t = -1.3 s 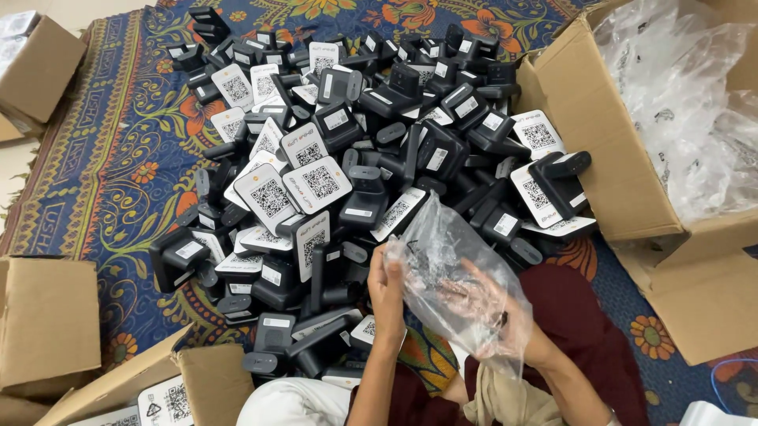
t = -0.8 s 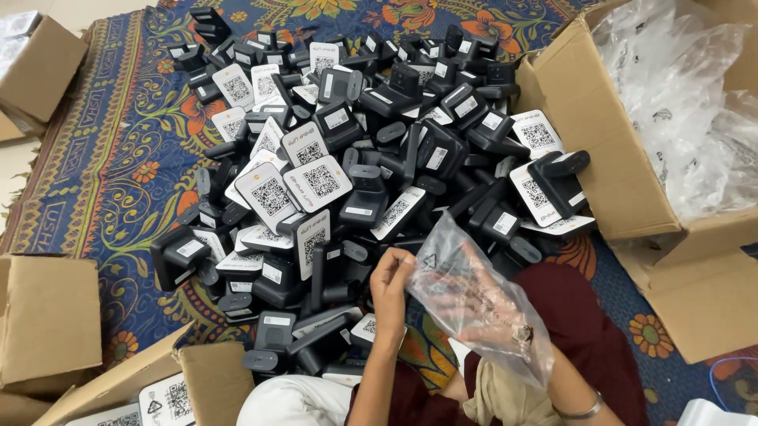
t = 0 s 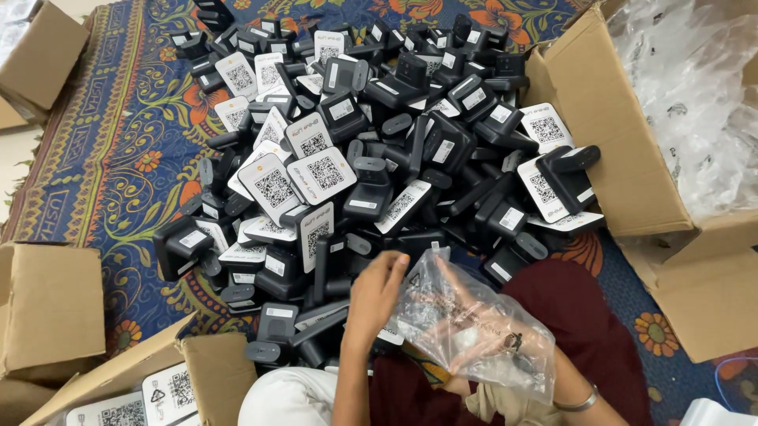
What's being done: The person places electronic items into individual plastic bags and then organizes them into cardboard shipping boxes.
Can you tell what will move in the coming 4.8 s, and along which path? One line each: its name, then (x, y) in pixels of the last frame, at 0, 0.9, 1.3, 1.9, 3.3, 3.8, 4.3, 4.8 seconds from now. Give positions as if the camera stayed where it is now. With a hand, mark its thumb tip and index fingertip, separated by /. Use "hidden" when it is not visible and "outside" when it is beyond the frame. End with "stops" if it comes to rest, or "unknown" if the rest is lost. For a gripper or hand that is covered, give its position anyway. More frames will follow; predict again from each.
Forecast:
clear plastic bag: (468, 322) (394, 270) (381, 255) (370, 252) (391, 279) (379, 279) (399, 281) (457, 281)
black payment speaker with white QR code face: hidden hidden hidden hidden (502, 231) (462, 286) (424, 280) (437, 287)
left hand: (400, 257)/(396, 256) (460, 276)/(434, 255) (344, 260)/(350, 256) (330, 255)/(340, 247) (392, 283)/(391, 237) (406, 292)/(414, 240) (466, 310)/(476, 259) (505, 315)/(498, 259)
right hand: (454, 372)/(445, 264) (447, 326)/(464, 245) (461, 279)/(457, 272) (419, 239)/(438, 225) (539, 265)/(520, 247) (498, 287)/(477, 266) (472, 287)/(460, 272) (464, 278)/(473, 263)

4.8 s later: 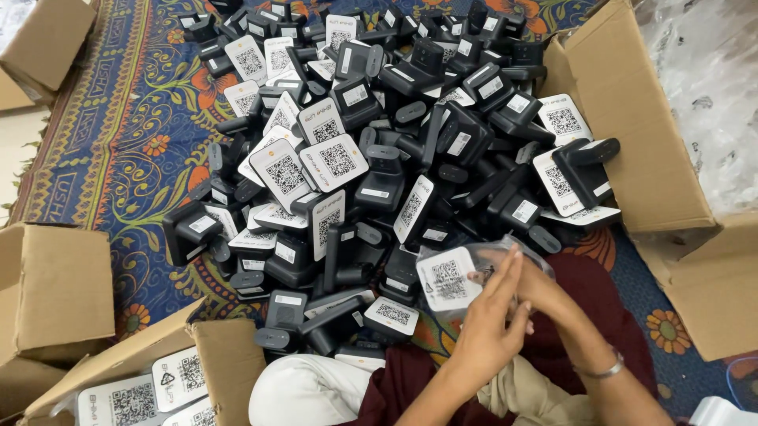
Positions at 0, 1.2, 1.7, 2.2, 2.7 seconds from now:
clear plastic bag: (474, 272) (458, 275) (458, 274) (462, 293) (464, 294)
black payment speaker with white QR code face: (452, 278) (459, 287) (460, 284) (463, 302) (464, 300)
left hand: (527, 308)/(521, 250) (413, 261)/(416, 249) (435, 279)/(410, 239) (446, 267)/(446, 260) (466, 272)/(453, 262)
right hand: (478, 270)/(487, 255) (504, 254)/(503, 251) (490, 262)/(498, 217) (473, 278)/(462, 271) (449, 270)/(449, 267)

